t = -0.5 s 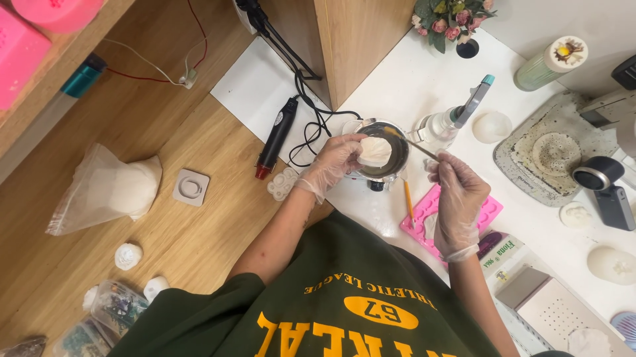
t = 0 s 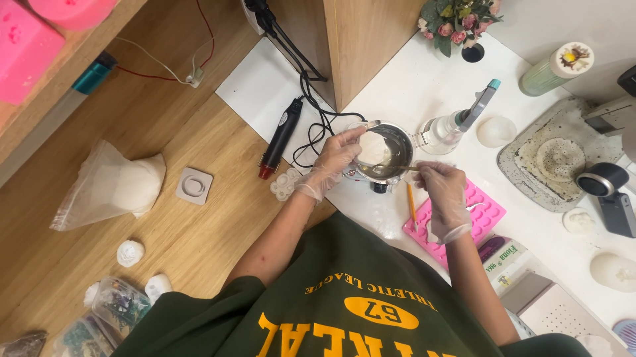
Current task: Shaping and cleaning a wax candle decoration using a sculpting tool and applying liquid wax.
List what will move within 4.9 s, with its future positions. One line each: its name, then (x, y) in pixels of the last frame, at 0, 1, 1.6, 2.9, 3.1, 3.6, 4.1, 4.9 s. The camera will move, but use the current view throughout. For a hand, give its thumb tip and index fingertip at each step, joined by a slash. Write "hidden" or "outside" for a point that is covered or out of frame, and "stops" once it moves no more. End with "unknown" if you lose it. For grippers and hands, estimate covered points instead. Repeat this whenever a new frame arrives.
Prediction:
long gold spoon-like sculpting tool: (405, 169) (424, 150) (415, 167) (401, 158) (399, 160) (414, 154) (411, 168) (402, 158)
left hand: (358, 149)/(365, 131) (364, 148)/(366, 139) (356, 151)/(360, 143) (362, 146)/(372, 143) (360, 146)/(370, 143) (356, 149)/(365, 142) (349, 143)/(359, 137) (361, 140)/(368, 136)
right hand: (426, 167)/(419, 163) (444, 163)/(439, 154) (436, 170)/(430, 166) (430, 177)/(425, 167) (428, 181)/(424, 170) (430, 163)/(430, 155) (443, 175)/(435, 171) (435, 173)/(429, 164)

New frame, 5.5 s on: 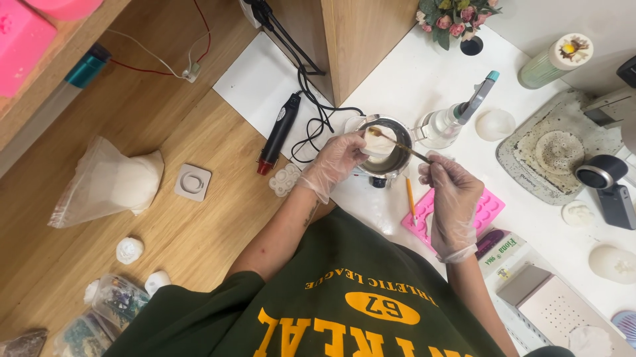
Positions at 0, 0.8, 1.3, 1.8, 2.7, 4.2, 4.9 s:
white wax petal decoration: (379, 142) (370, 142) (361, 140) (374, 146) (371, 144) (371, 145) (368, 141)
long gold spoon-like sculpting tool: (403, 147) (412, 155) (414, 150) (413, 146) (412, 147) (422, 148) (409, 153)
left hand: (362, 139)/(371, 130) (361, 144)/(365, 135) (348, 142)/(355, 132) (359, 146)/(363, 142) (357, 144)/(361, 137) (359, 146)/(363, 139) (361, 148)/(362, 133)
right hand: (434, 165)/(428, 155) (432, 160)/(429, 154) (448, 163)/(441, 157) (443, 161)/(438, 153) (445, 160)/(439, 153) (440, 159)/(436, 150) (440, 167)/(435, 161)

